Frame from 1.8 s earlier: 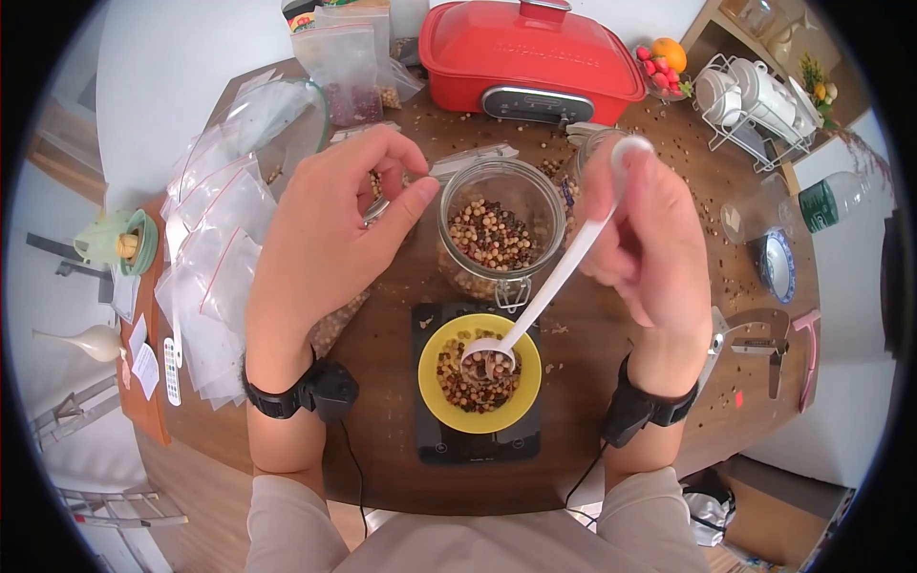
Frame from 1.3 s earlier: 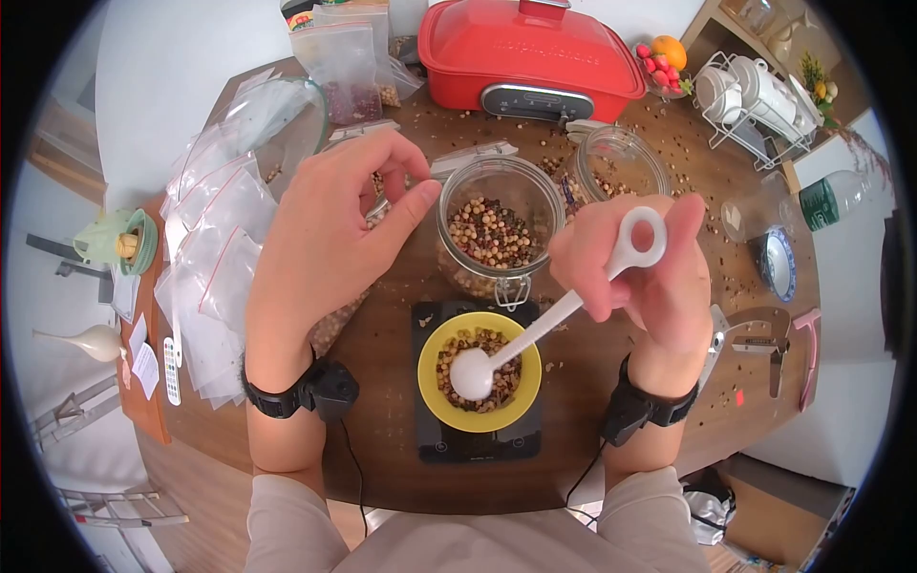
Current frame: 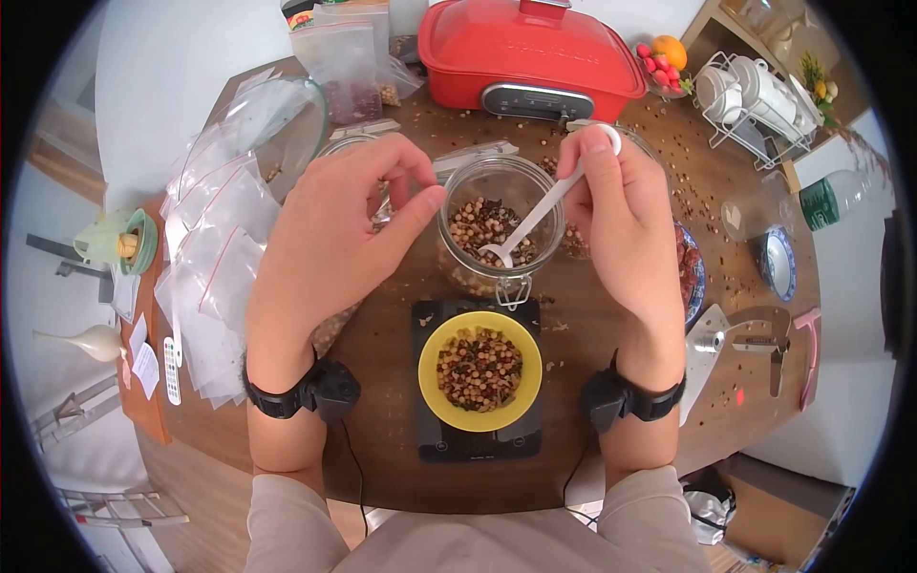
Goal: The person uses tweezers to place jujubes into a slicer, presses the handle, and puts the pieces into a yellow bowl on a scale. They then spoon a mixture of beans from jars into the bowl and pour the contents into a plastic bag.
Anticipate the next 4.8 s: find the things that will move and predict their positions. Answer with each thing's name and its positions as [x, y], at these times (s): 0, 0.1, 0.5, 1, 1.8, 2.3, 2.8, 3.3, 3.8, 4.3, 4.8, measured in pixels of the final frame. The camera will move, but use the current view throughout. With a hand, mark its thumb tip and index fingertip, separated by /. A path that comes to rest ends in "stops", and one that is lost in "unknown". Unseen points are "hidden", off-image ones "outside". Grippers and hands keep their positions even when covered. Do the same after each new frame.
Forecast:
white long-handled plastic spoon: [545, 205] [550, 200] [579, 183] [592, 184] [556, 306] [578, 311] [597, 287] [590, 283] [520, 260] [505, 224] [505, 192]
large glass clip-top jar of mixed beans: [497, 226] [497, 226] [497, 226] [497, 226] [497, 226] [497, 226] [502, 216] [494, 170] [461, 153] stops
small glass clip-top jar of mixed beans: [375, 193] [375, 193] [375, 193] [375, 193] [375, 193] [375, 193] [375, 193] [375, 193] [375, 193] [337, 232] [344, 245]
left hand: [427, 194]/[416, 185] [426, 194]/[415, 185] [428, 194]/[417, 186] [431, 194]/[416, 187] [431, 194]/[419, 185] [443, 211]/[433, 198] [474, 253]/[447, 229] [469, 208]/[453, 175] [358, 158]/[342, 127] [349, 185]/[348, 169] [360, 195]/[354, 184]
right hand: [586, 130]/[563, 176] [609, 120]/[580, 162] [708, 119]/[667, 133] [727, 134]/[700, 133] [665, 218]/[568, 304] [711, 139]/[639, 284] [743, 132]/[688, 245] [740, 129]/[692, 232] [656, 112]/[615, 181] [639, 121]/[600, 164] [653, 133]/[585, 163]

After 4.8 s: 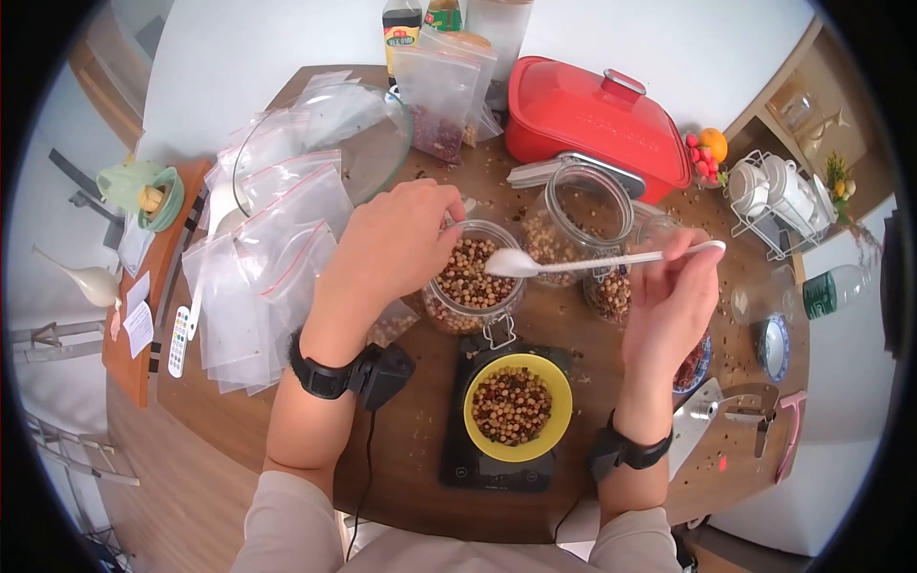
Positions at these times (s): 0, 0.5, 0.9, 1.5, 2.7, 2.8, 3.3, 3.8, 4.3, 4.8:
white long-handled plastic spoon: [599, 262] [529, 279] [536, 283] [541, 268] [582, 362] [595, 345] [538, 286] [536, 281] [559, 256] [606, 318]
small glass clip-top jar of mixed beans: [471, 276] [467, 278] [468, 279] [470, 281] [475, 284] [475, 283] [473, 283] [474, 282] [475, 281] [463, 254]
left hand: [453, 228]/[447, 216] [446, 232]/[447, 217] [447, 234]/[448, 220] [444, 241]/[448, 222] [442, 248]/[423, 225] [442, 248]/[419, 229] [447, 248]/[414, 256] [458, 237]/[430, 245] [458, 238]/[428, 244] [452, 206]/[423, 206]
right hand: [715, 242]/[663, 253] [542, 292]/[539, 292] [564, 262]/[551, 280] [626, 225]/[601, 248] [667, 313]/[619, 355] [711, 273]/[653, 320] [592, 278]/[560, 290] [594, 233]/[564, 262] [665, 225]/[637, 236] [705, 223]/[681, 249]

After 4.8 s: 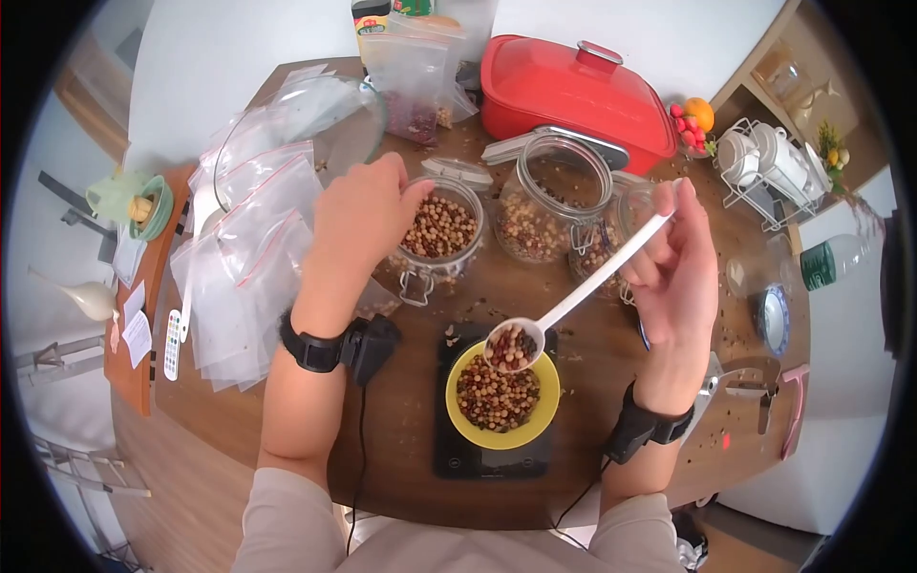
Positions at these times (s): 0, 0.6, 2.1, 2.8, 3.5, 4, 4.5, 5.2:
white long-handled plastic spoon: [585, 289] [623, 303] [732, 227] [698, 247] [706, 271] stops
yellow bowl: [502, 394] [502, 394] [502, 394] [502, 394] [502, 393] [496, 373] [555, 311] [537, 320]
small glass clip-top jar of mixed beans: [437, 233] [456, 226] [408, 197] stops
clear zip bag with beans: [377, 299] [377, 299] [377, 299] [377, 299] [372, 375] [351, 346] [418, 383] [431, 384]
left hand: [423, 186]/[395, 189] [475, 221]/[482, 159] [512, 231]/[514, 214] [315, 234]/[309, 205] [364, 418]/[347, 385] [308, 295]/[275, 234] [401, 342]/[388, 327] [410, 331]/[377, 363]
right hand: [686, 184]/[661, 211] [763, 208]/[715, 266] [833, 281]/[799, 256] [758, 219]/[732, 230] [544, 393]/[573, 385] [547, 364]/[553, 371] [625, 276]/[602, 307] [602, 272]/[639, 320]

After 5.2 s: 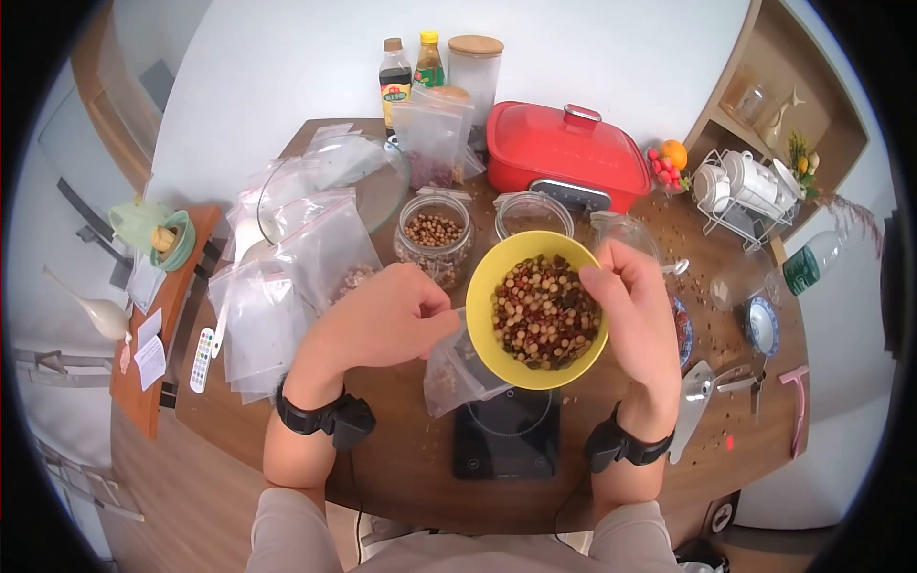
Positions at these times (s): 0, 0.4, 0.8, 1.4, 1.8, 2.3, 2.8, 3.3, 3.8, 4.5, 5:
yellow bowl: [539, 309] [533, 310] [530, 305] [527, 304] [524, 305] [525, 299] [520, 301] stops
right hand: [579, 265]/[610, 297] [572, 273]/[613, 300] [559, 283]/[605, 304] [554, 289]/[605, 305] [548, 290]/[601, 305] [547, 289]/[600, 303] [541, 297]/[595, 307] [539, 300]/[594, 310] unknown

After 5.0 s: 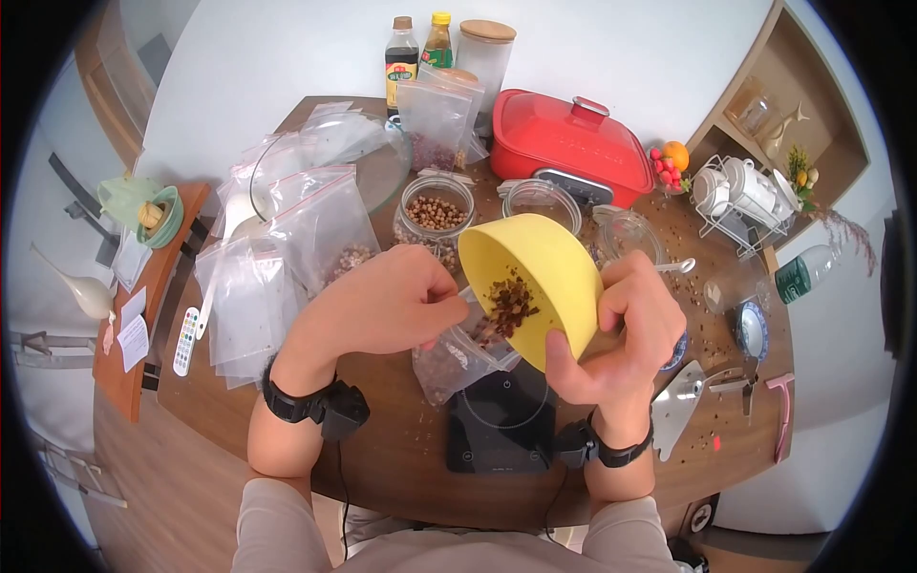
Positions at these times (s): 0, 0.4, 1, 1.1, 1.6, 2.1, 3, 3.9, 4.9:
white long-handled plastic spoon: [673, 266] [673, 266] [673, 266] [673, 266] [673, 266] [673, 266] [673, 266] [654, 249] [648, 236]
yellow bowl: [530, 289] [529, 294] [550, 277] [574, 269] [679, 258] [736, 294] [528, 396] [530, 395] [527, 381]
large glass clip-top jar of mixed beans: [542, 202] [542, 202] [542, 202] [542, 202] [542, 202] [542, 202] [542, 202] [542, 202] [550, 237]
clear zip bag with beans: [458, 354] [460, 354] [466, 344] [468, 348] [440, 332] [333, 317] [319, 301] stops
left hand: [452, 309]/[424, 337] [452, 306]/[424, 335] [455, 305]/[439, 303] [468, 321]/[472, 306] [418, 323]/[420, 318] [330, 266]/[317, 266] [549, 270]/[525, 270] [529, 355]/[533, 342] [542, 268]/[529, 252]
right hand: [542, 320]/[606, 324] [538, 339]/[606, 336] [563, 309]/[626, 302] [599, 304]/[652, 298] [723, 282]/[730, 288] [763, 293]/[763, 312] [567, 362]/[571, 364] [658, 252]/[662, 250] [708, 253]/[690, 247]

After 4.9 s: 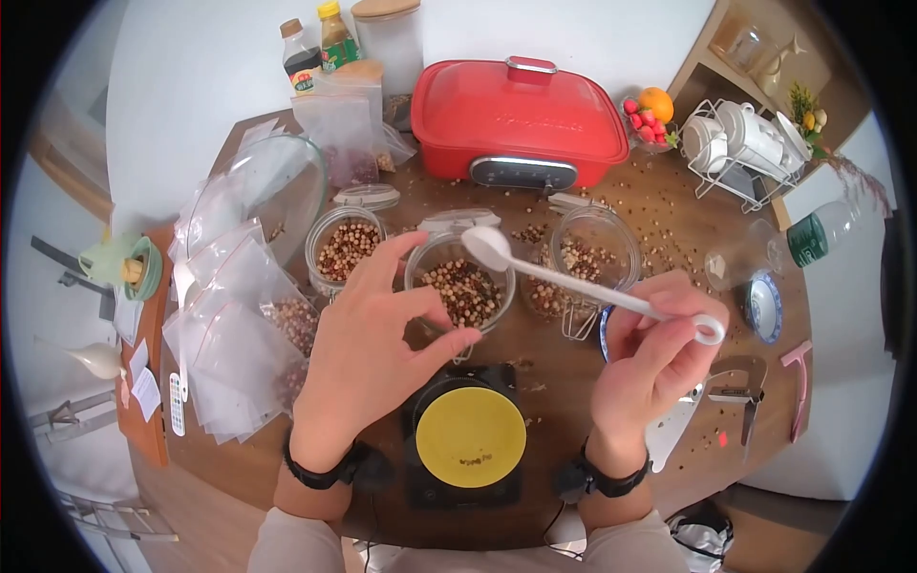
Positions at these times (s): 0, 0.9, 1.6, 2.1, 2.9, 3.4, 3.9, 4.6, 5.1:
white long-handled plastic spoon: [587, 288] [498, 283] [517, 281] [565, 264] [555, 335] [481, 396] [513, 359] [536, 270] [486, 283]
left hand: [452, 328]/[433, 310] [424, 286]/[402, 302] [427, 287]/[402, 302] [428, 278]/[400, 279] [413, 240]/[370, 275] [411, 246]/[358, 280] [413, 249]/[362, 280] [425, 268]/[426, 242] [421, 262]/[417, 246]
right hand: [682, 329]/[658, 299] [506, 287]/[507, 273] [578, 229]/[554, 247] [673, 213]/[649, 212] [630, 221]/[597, 243] [495, 396]/[482, 400] [565, 270]/[533, 322] [591, 253]/[568, 256] [498, 271]/[495, 274]

